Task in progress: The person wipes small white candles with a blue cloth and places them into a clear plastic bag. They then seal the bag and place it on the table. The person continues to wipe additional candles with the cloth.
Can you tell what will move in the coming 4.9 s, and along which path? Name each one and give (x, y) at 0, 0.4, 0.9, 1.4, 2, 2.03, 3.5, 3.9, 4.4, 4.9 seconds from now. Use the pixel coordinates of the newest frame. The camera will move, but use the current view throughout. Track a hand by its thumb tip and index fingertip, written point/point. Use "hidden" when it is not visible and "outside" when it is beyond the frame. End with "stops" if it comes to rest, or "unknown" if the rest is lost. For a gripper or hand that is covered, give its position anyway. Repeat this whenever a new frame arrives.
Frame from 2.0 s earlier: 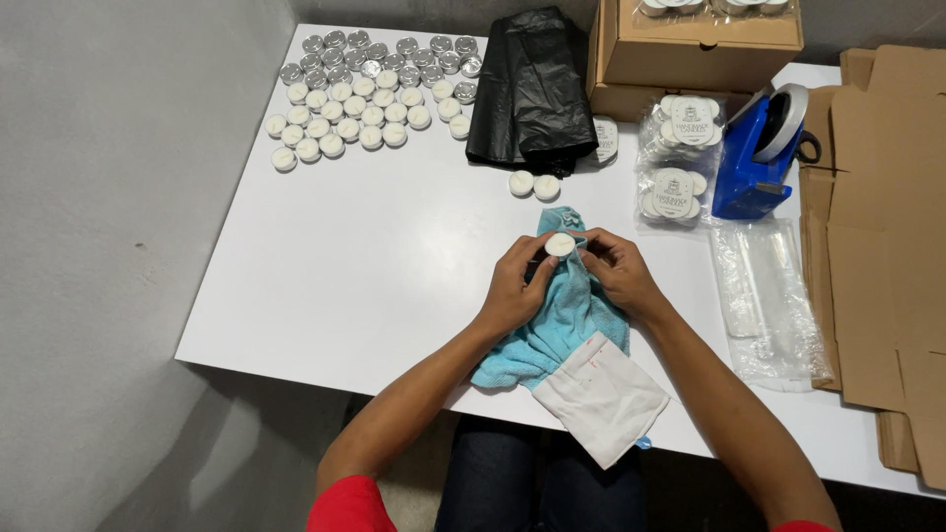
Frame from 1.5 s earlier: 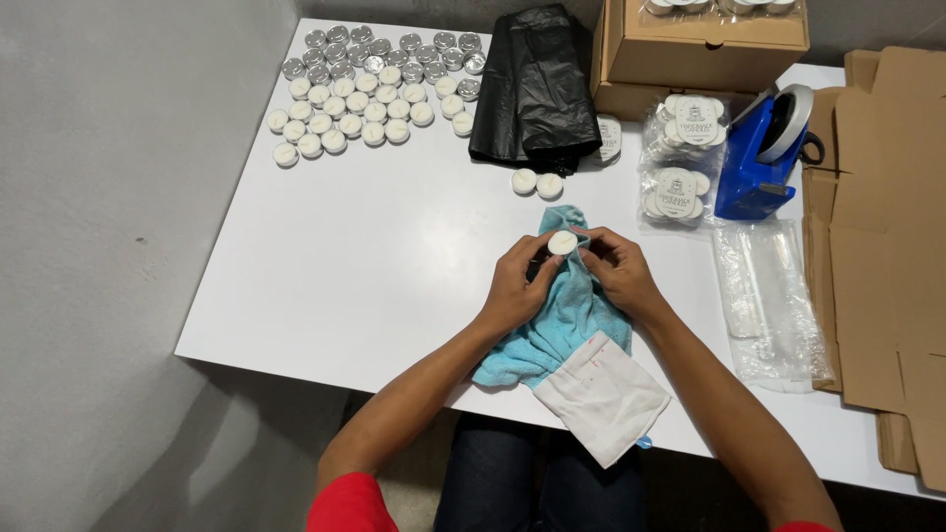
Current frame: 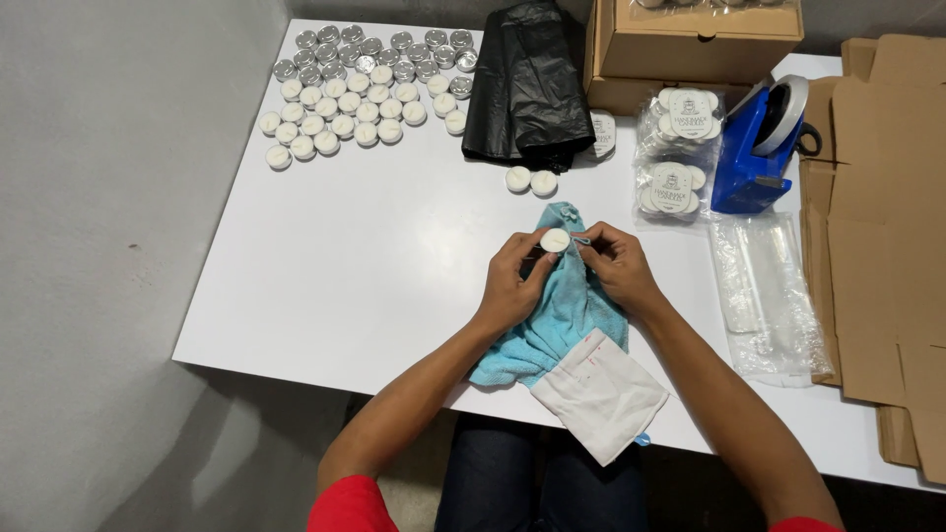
white tealight candle: (554, 241) (556, 244) (553, 241) (485, 186) (496, 178) stops
white tealight candle: (455, 123) (455, 123) (455, 123) (455, 123) (455, 123) (455, 123) (536, 217) (557, 241) (555, 247) (556, 250)
left hand: (555, 254)/(552, 226) (553, 256)/(554, 226) (550, 254)/(551, 223) (485, 200)/(471, 179) (499, 195)/(484, 177) (500, 195)/(484, 177) (535, 228)/(520, 200) (560, 258)/(550, 229) (556, 260)/(548, 232) (556, 266)/(552, 233)

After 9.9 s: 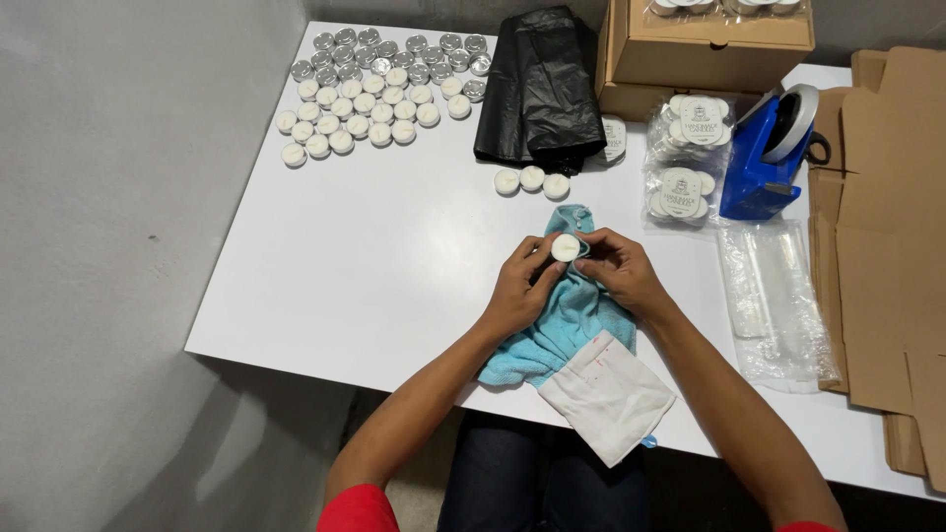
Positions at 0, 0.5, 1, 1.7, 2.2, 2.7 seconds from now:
white tealight candle: (566, 247) (568, 247) (564, 247) (563, 246) (488, 193) (480, 185)
left hand: (560, 263)/(562, 227) (568, 263)/(562, 229) (562, 263)/(559, 229) (563, 261)/(560, 229) (493, 208)/(475, 184) (483, 196)/(470, 180)
right hand: (575, 260)/(576, 242) (580, 257)/(574, 234) (576, 257)/(574, 239) (573, 258)/(574, 238) (589, 247)/(587, 236) (577, 276)/(567, 222)

